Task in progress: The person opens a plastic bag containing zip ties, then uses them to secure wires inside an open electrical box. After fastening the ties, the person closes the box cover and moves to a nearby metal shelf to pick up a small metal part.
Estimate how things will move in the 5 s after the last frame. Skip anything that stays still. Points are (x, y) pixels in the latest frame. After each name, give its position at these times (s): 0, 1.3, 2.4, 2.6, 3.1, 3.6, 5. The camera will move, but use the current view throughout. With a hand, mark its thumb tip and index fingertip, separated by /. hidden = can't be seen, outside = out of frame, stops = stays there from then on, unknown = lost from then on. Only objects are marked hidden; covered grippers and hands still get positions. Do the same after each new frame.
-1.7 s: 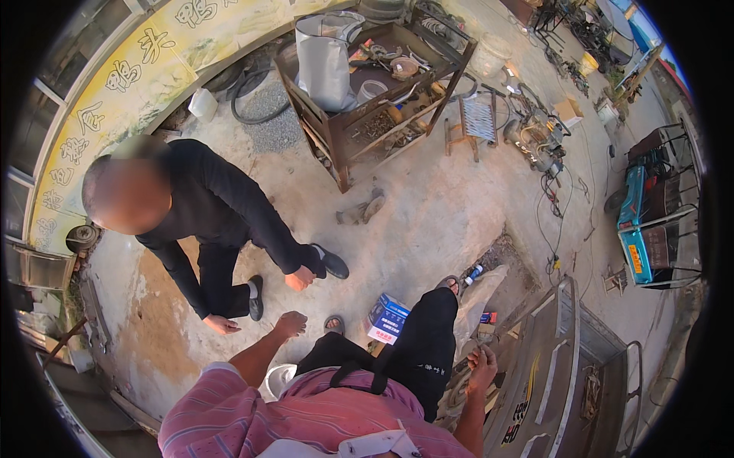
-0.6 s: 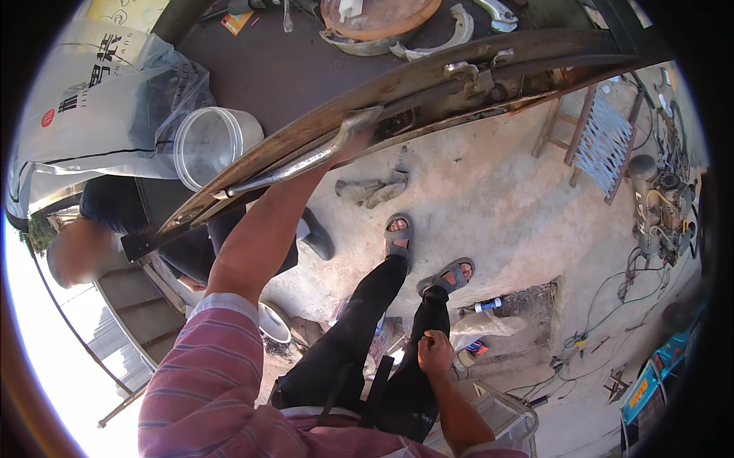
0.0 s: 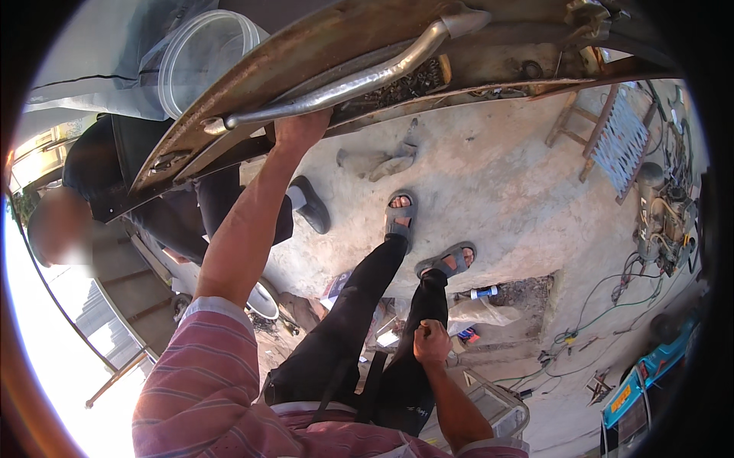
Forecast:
left hand: (333, 101)/(325, 89) (344, 98)/(339, 96) (360, 56)/(359, 47) (363, 58)/(363, 49) (359, 62)/(365, 51) (369, 62)/(369, 52) (348, 70)/(343, 62)

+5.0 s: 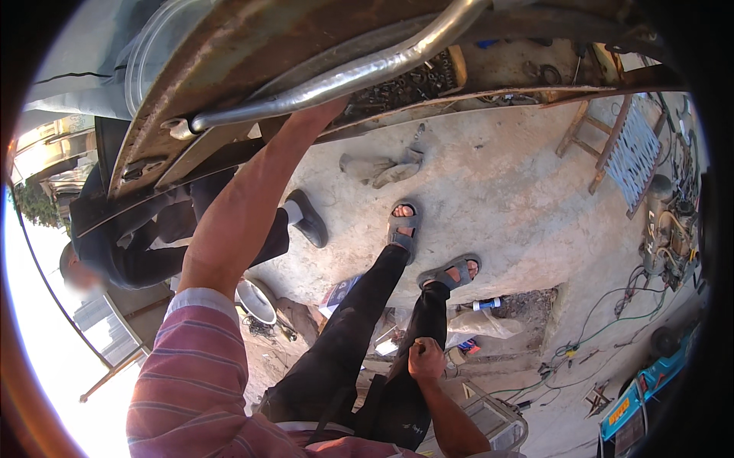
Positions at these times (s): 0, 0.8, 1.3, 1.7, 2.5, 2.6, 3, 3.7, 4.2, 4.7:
left hand: (353, 70)/(348, 61) (352, 55)/(347, 52) (382, 49)/(383, 39) (347, 71)/(347, 62) (353, 58)/(354, 50) (356, 58)/(357, 50) (364, 53)/(364, 40) (353, 37)/(350, 25) (352, 50)/(352, 39) (356, 37)/(354, 29)

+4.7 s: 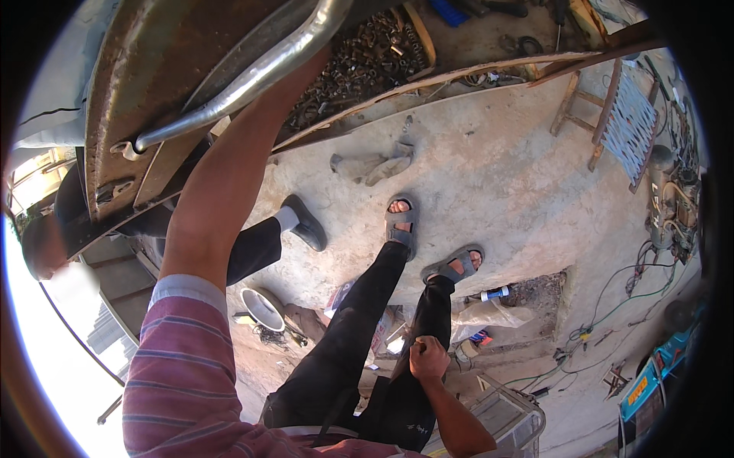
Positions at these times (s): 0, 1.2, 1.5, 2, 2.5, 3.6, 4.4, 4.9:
small metal bolt: hidden hidden (428, 300) (448, 301) (452, 293) (438, 298) (441, 301) (437, 285)
small metal nut: hidden (411, 195) (430, 292) (449, 298) (455, 288) (437, 295) (439, 299) (436, 283)
left hand: (326, 35)/(323, 27) (401, 205)/(409, 193) (422, 293)/(427, 281) (442, 302)/(449, 291) (443, 295)/(453, 284) (430, 301)/(434, 291) (429, 305)/(435, 295) (426, 287)/(433, 278)
right hand: (419, 343)/(420, 341) (418, 338)/(418, 336) (432, 303)/(418, 301) (452, 303)/(443, 297) (457, 297)/(450, 298) (439, 301)/(447, 304) (440, 307)/(446, 309) (436, 289)/(440, 293)

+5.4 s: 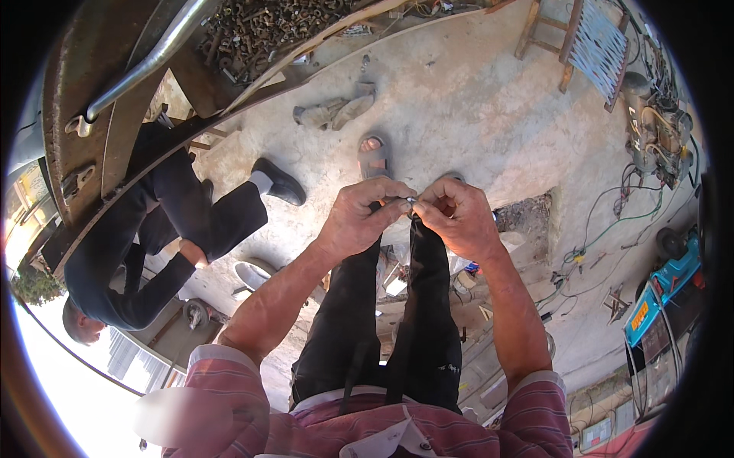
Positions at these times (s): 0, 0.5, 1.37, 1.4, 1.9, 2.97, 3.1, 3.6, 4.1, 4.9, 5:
small metal bolt: (414, 202) (422, 209) (433, 207) (433, 207) (442, 211) (425, 205) (422, 208) (419, 212) (425, 266) (408, 291) (408, 290)
small metal nut: (409, 199) (418, 207) (430, 206) (430, 206) (438, 210) (420, 205) (417, 207) (415, 210) hidden hidden hidden
left hand: (401, 208)/(408, 198) (410, 214)/(415, 202) (422, 210)/(425, 203) (423, 211)/(426, 203) (429, 216)/(436, 204) (413, 210)/(418, 201) (411, 211)/(415, 203) (409, 215)/(410, 205) (319, 16)/(325, 1) (270, 52)/(261, 37) (267, 56)/(261, 45)
right hand: (417, 209)/(427, 210) (426, 216)/(438, 212) (433, 210)/(437, 214) (434, 211)/(437, 215) (449, 199)/(442, 223) (432, 200)/(425, 215) (430, 200)/(422, 217) (423, 207)/(421, 214) (428, 266)/(428, 268) (412, 289)/(412, 290) (411, 289)/(412, 292)

